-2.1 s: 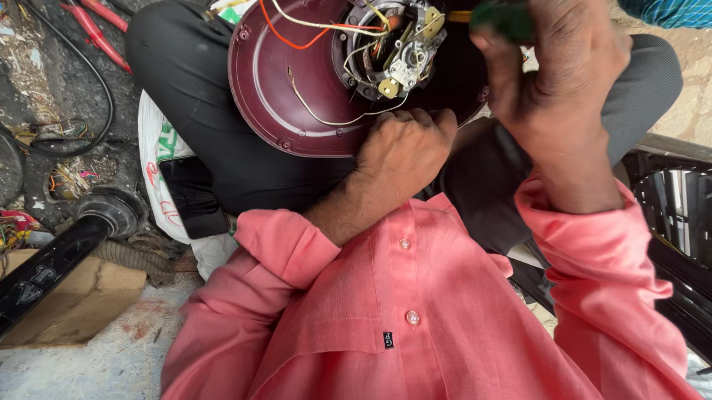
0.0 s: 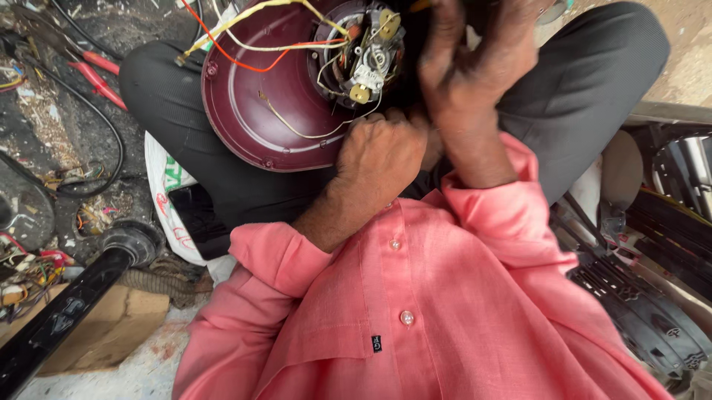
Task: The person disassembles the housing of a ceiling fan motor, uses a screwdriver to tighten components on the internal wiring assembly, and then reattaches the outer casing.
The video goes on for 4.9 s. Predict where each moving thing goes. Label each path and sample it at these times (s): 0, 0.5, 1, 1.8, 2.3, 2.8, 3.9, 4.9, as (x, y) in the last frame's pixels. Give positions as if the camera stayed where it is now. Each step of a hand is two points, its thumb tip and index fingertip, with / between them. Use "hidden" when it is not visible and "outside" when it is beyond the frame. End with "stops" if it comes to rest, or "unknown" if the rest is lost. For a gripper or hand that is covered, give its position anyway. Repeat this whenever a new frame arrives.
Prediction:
maroon motor housing with wiring: (328, 72) (327, 75) (333, 70) (356, 59) (377, 62) (377, 53) (378, 46) (377, 30)
green-handled screwdriver: (421, 6) (429, 11) (436, 4) outside (454, 17) outside outside outside
left hand: (408, 135)/(404, 133) (405, 131)/(403, 123) (402, 125)/(400, 123) (424, 118)/(413, 111) (439, 118)/(429, 112) (440, 117)/(426, 107) (441, 119)/(431, 109) (446, 108)/(435, 101)
right hand: outside (444, 27)/outside unknown

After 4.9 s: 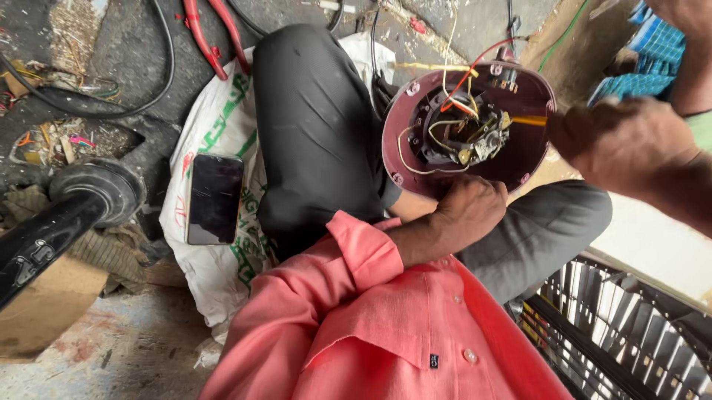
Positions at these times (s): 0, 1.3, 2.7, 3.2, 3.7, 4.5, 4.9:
maroon motor housing with wiring: (467, 128) (445, 125) (409, 130) (405, 128) (414, 122) (444, 130) (448, 137)
green-handled screwdriver: (538, 121) (557, 133) hidden (542, 141) (519, 154) (476, 177) (473, 170)
left hand: (490, 202)/(483, 193) (475, 202)/(476, 192) (441, 201)/(440, 196) (449, 200)/(444, 195) (459, 199)/(450, 187) (358, 98)/(347, 63) (370, 103)/(370, 79)
right hand: (567, 135)/(574, 133) (566, 127)/(576, 115) (534, 130)/(546, 137) (541, 136)/(565, 135) unknown

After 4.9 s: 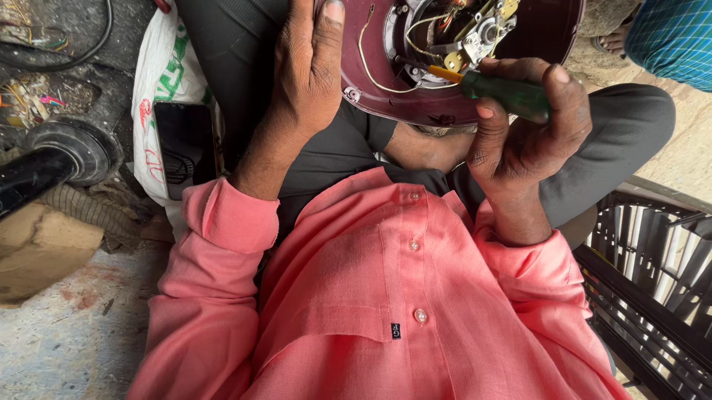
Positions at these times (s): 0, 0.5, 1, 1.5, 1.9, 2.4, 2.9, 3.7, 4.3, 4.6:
maroon motor housing with wiring: (454, 42) (450, 44) (444, 41) (446, 42) (454, 25) (439, 22) (442, 21) (442, 28) (437, 24) (449, 25)
green-handled screwdriver: (478, 86) (472, 75) (457, 70) (489, 43) (487, 40) (492, 21) (508, 0) outside outside outside
left hand: (334, 8)/outside (334, 12)/(346, 7) (335, 14)/(342, 4) (338, 10)/outside (342, 1)/outside (335, 5)/outside (342, 8)/outside (345, 9)/outside (336, 7)/outside (343, 7)/outside
right hand: (476, 103)/(559, 72) (482, 99)/(522, 72) (462, 91)/(519, 36) (487, 56)/(573, 16) (469, 52)/(564, 17) (495, 21)/(627, 1) (504, 1)/outside outside outside outside

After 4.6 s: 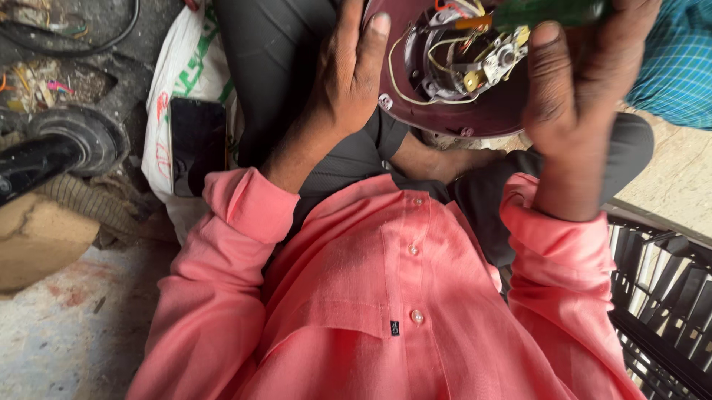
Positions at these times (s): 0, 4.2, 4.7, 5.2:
maroon motor housing with wiring: (467, 53) hidden (482, 65) (467, 67)
green-handled screwdriver: (512, 14) hidden (504, 32) (493, 26)

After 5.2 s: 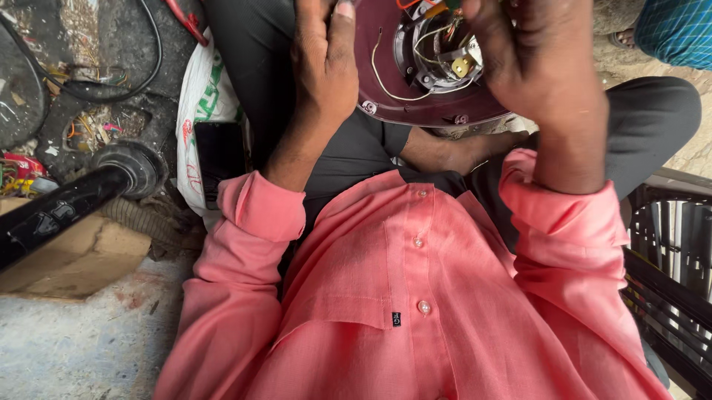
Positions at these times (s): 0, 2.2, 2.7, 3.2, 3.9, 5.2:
maroon motor housing with wiring: (434, 50) (446, 49) (475, 43) (436, 39) (438, 44) (440, 46)
green-handled screwdriver: (447, 6) hidden (535, 15) (613, 78) (602, 77) (596, 60)
left hand: (342, 10)/outside (342, 17)/outside (331, 10)/outside (457, 137)/(456, 127) stops
right hand: (486, 3)/outside outside (538, 18)/(594, 1) (607, 88)/(682, 63) (589, 104)/(660, 73) (566, 79)/(658, 25)

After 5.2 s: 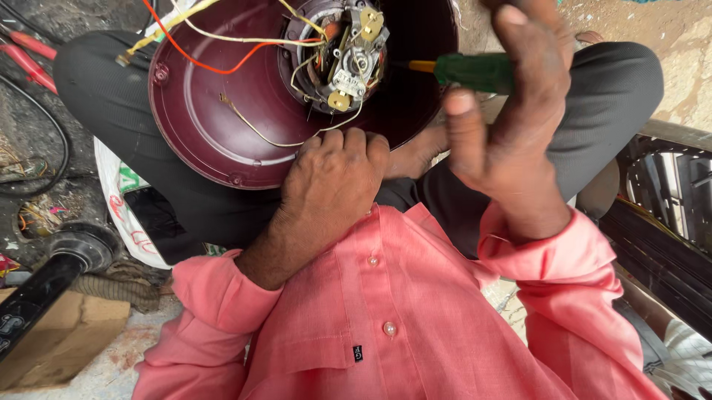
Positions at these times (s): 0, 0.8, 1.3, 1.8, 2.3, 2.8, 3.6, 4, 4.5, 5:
maroon motor housing with wiring: (303, 78) (300, 78) (291, 73) (296, 72) (291, 81) (243, 77) (303, 3) (304, 13) (307, 34) (308, 17)
green-handled screwdriver: (454, 69) (432, 74) (428, 71) (436, 68) (424, 72) hidden hidden hidden hidden hidden
left hand: (367, 158)/(363, 151) (366, 155)/(364, 148) (362, 155)/(358, 148) (365, 152)/(361, 144) (361, 160)/(357, 155) (476, 124)/(468, 28) (469, 105)/(469, 91) (507, 107)/(539, 85) (419, 64)/(398, 38) (458, 90)/(473, 69)
right hand: (435, 91)/(502, 20) (440, 100)/(450, 45) (457, 71)/(477, 24) (422, 66)/(443, 31) (429, 66)/(480, 18) (427, 51)/outside (418, 58)/(396, 33) (416, 67)/(405, 23) (408, 69)/(404, 18) (418, 72)/(400, 18)

